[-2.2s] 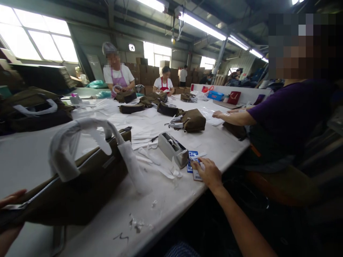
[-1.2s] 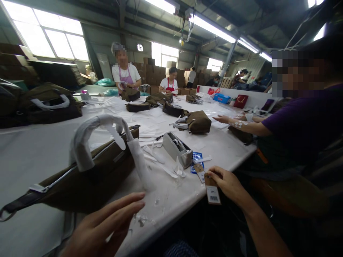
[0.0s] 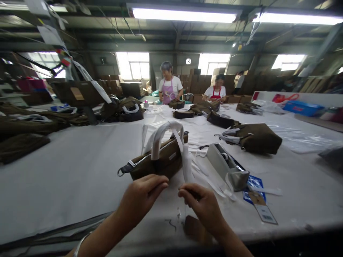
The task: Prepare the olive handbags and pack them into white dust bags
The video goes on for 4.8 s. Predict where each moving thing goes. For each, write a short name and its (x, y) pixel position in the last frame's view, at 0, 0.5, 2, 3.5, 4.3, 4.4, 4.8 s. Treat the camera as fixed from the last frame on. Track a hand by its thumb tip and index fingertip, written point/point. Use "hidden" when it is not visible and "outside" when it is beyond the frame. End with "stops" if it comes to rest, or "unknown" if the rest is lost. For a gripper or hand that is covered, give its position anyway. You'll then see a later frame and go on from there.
olive handbag with wrapped handles: (160, 161) (153, 172) (156, 164) (156, 155) stops
brown barcode hang tag: (194, 228) hidden hidden hidden (156, 177) stops
left hand: (165, 184)/(167, 181) (145, 156)/(157, 147) (153, 166)/(157, 163) (154, 171)/(158, 170) (153, 173)/(157, 175) stops
right hand: (181, 190)/(180, 193) (157, 154)/(154, 153) (163, 175)/(162, 170) (160, 170)/(162, 167) (160, 172)/(159, 173) (160, 172)/(159, 174) (161, 169)/(158, 171)

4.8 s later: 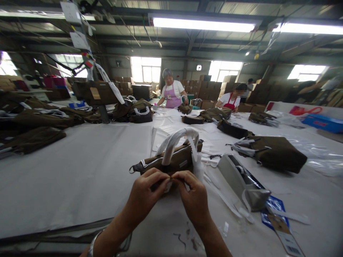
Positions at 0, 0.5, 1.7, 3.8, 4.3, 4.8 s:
olive handbag with wrapped handles: (170, 162) (170, 162) (172, 184) outside stops
olive handbag with wrapped handles: (233, 129) (233, 129) (233, 129) (233, 128) (230, 129) (229, 99)
left hand: (168, 181)/(171, 181) (169, 181)/(172, 183) (166, 160)/(165, 152) unknown
right hand: (176, 178)/(173, 179) (174, 180)/(171, 181) (184, 168)/(179, 160) (239, 133)/(246, 127) (231, 133)/(234, 132) (242, 101)/(244, 100)

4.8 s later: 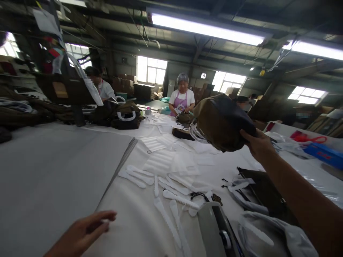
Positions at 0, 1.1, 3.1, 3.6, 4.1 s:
olive handbag with wrapped handles: (222, 123) outside outside outside outside
left hand: (115, 217)/(121, 210) outside unknown

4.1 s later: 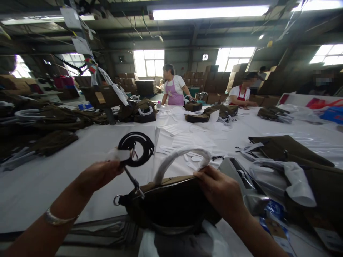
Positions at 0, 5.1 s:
olive handbag with wrapped handles: (171, 207) (190, 195)
left hand: (128, 161)/(135, 166) (185, 187)/(183, 185)

